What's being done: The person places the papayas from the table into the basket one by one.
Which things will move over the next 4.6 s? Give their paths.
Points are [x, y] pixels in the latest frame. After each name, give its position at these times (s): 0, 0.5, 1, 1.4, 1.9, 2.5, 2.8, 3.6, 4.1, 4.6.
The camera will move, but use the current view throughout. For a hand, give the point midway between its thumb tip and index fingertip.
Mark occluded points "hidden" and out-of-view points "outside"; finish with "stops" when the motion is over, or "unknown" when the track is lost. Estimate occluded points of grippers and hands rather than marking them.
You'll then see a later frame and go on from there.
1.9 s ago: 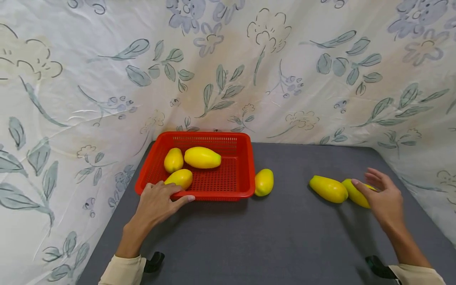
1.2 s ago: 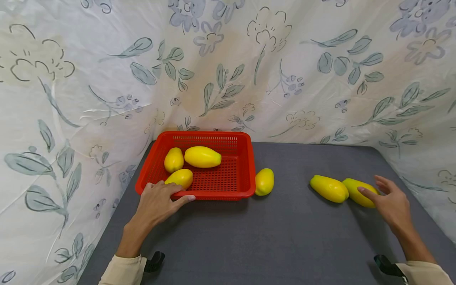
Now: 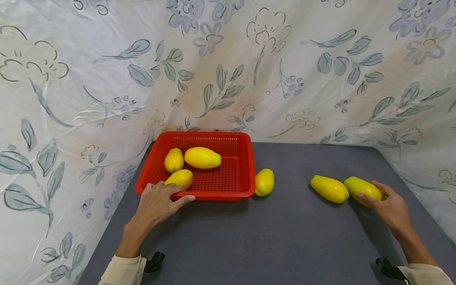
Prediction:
yellow papaya: [363, 192] [363, 185] [353, 177] [346, 174] [333, 173] [319, 171] [310, 172] [287, 171] [276, 172] [264, 173]
right hand: [373, 187] [373, 182] [361, 175] [353, 171] [340, 170] [326, 169] [317, 170] [292, 168] [280, 169] [268, 170]

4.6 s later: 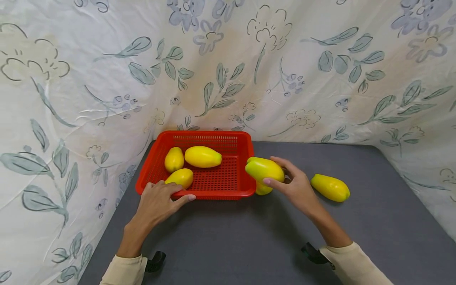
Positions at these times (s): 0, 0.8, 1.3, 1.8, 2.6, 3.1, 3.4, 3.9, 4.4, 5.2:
yellow papaya: [265, 171] [208, 184] stops
right hand: [269, 168] [269, 170] [279, 171] [292, 170] [314, 171] [325, 171] [330, 172] [334, 175] [331, 182] [332, 184]

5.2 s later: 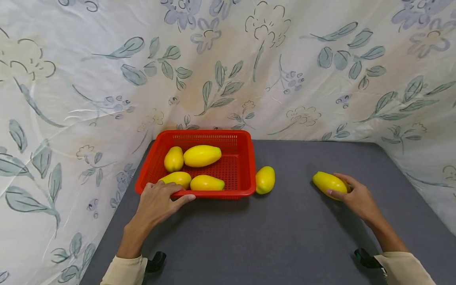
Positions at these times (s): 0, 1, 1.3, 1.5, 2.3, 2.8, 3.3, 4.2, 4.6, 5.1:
yellow papaya: [331, 185] [316, 180] [312, 176] [308, 173] [289, 169] [277, 167] [264, 162] [227, 175] stops
right hand: [333, 182] [321, 176] [316, 174] [313, 172] [295, 167] [283, 164] [270, 162] [264, 166] [265, 166] [268, 168]

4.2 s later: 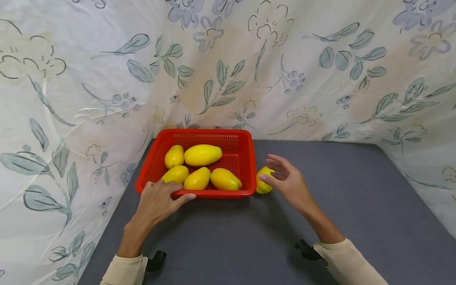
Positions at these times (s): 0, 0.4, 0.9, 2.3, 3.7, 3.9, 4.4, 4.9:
yellow papaya: [265, 180] [265, 180] [265, 180] [266, 179] [273, 177] [274, 173] [274, 162] [266, 159]
right hand: [266, 165] [267, 166] [270, 168] [269, 174] [275, 175] [277, 172] [277, 160] [270, 155]

